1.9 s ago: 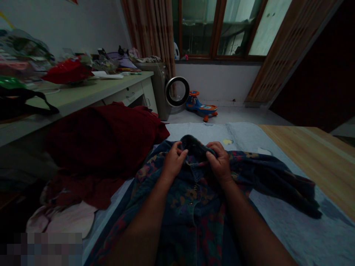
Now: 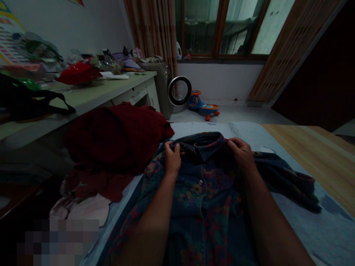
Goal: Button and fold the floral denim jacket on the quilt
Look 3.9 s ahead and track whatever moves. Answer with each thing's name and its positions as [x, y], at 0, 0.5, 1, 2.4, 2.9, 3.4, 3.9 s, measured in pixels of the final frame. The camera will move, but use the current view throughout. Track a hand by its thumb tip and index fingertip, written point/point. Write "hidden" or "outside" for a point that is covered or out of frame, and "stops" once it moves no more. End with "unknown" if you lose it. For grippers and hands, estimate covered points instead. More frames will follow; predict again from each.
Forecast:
floral denim jacket: [202, 201] [201, 199] [201, 200] [219, 223] [206, 256] [200, 242] [195, 241]
left hand: [178, 144]/[174, 142] [183, 149]/[181, 141] [183, 148]/[182, 145] [216, 265]/[221, 230] [203, 212]/[206, 199] [155, 219]/[162, 205] [151, 228]/[160, 208]
right hand: [228, 142]/[225, 143] [228, 142]/[228, 144] [230, 142]/[230, 148] [220, 162]/[218, 160] [198, 214]/[189, 207] [201, 165]/[196, 160] [179, 179]/[173, 163]

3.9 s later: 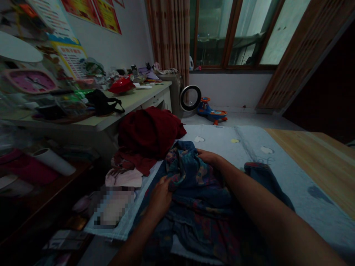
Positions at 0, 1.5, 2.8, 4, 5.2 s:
floral denim jacket: [202, 201] [229, 191] [207, 186] [210, 171] [216, 186]
left hand: [173, 189]/[178, 178] [224, 184]/[220, 184] [191, 196]/[187, 173] [176, 158]/[179, 149] [176, 192]/[184, 179]
right hand: [192, 161]/[186, 152] [229, 158]/[224, 152] [223, 167]/[237, 152] [250, 169]/[257, 156] [251, 174]/[258, 175]

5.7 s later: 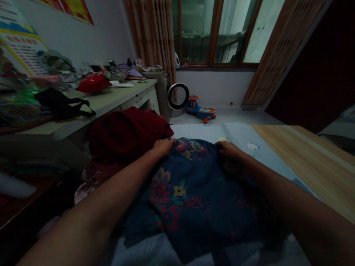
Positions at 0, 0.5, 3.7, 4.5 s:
floral denim jacket: [201, 192] [198, 202] [201, 179] [198, 177]
left hand: [172, 150]/[176, 140] [160, 182]/[156, 184] unknown

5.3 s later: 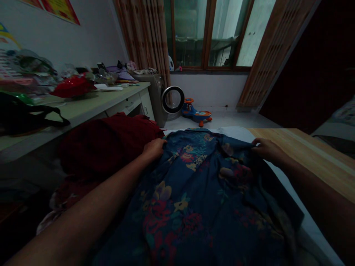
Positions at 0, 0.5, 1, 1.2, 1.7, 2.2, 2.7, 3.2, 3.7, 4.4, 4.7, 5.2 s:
floral denim jacket: [202, 192] [200, 195] [201, 199] [200, 199] [204, 196] [202, 180] [201, 174] [202, 177] [201, 177] [202, 184] [205, 187] [206, 192]
left hand: [161, 148]/[167, 143] [167, 162]/[174, 156] [166, 221]/[172, 207] [168, 251]/[172, 230] [157, 237]/[170, 231] [159, 191]/[163, 186] [171, 207]/[170, 185] [173, 216]/[172, 201] [191, 228]/[194, 222] [198, 237]/[197, 223] [195, 253]/[204, 237] [181, 247]/[186, 231]
right hand: [249, 153]/[248, 150] [257, 171]/[259, 159] unknown

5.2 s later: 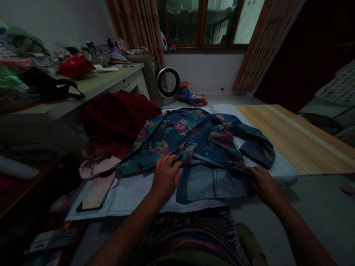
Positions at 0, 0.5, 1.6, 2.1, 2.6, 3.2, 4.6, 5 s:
floral denim jacket: [194, 144] [194, 143] [195, 154] [195, 145] [195, 144] [194, 142] [192, 145] [192, 144]
left hand: [177, 171]/[181, 164] [155, 170]/[168, 162] [170, 129]/[162, 119] [158, 105]/[153, 104] [170, 134]/[171, 124] [160, 169]/[171, 156] [155, 173]/[160, 171] [136, 180]/[141, 182]
right hand: [252, 177]/[242, 169] [253, 174]/[242, 168] [216, 132]/[219, 129] [225, 108]/[229, 110] [218, 130]/[221, 121] [234, 155]/[224, 148] [202, 172]/[199, 169] [204, 175]/[199, 170]

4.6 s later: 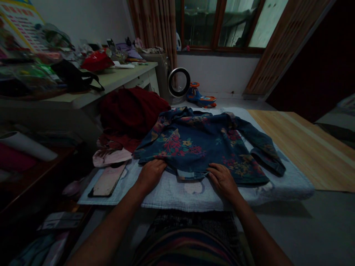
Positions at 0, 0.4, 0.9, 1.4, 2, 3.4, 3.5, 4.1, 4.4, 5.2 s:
left hand: [163, 169]/[168, 167] [144, 173]/[149, 176] [196, 186]/[199, 181] [194, 175]/[195, 173] [201, 187]/[202, 181] [195, 181]/[201, 177] [195, 183]/[201, 181] [201, 190]/[202, 184] [200, 188]/[202, 184] [201, 189]/[204, 180]
right hand: [210, 174]/[206, 170] [212, 177]/[206, 171] [212, 176]/[209, 175] [205, 182]/[202, 178] [207, 183]/[204, 182] [214, 182]/[209, 182] [215, 184]/[210, 184] [253, 179]/[250, 170] [264, 177]/[254, 171] [269, 157]/[276, 150]

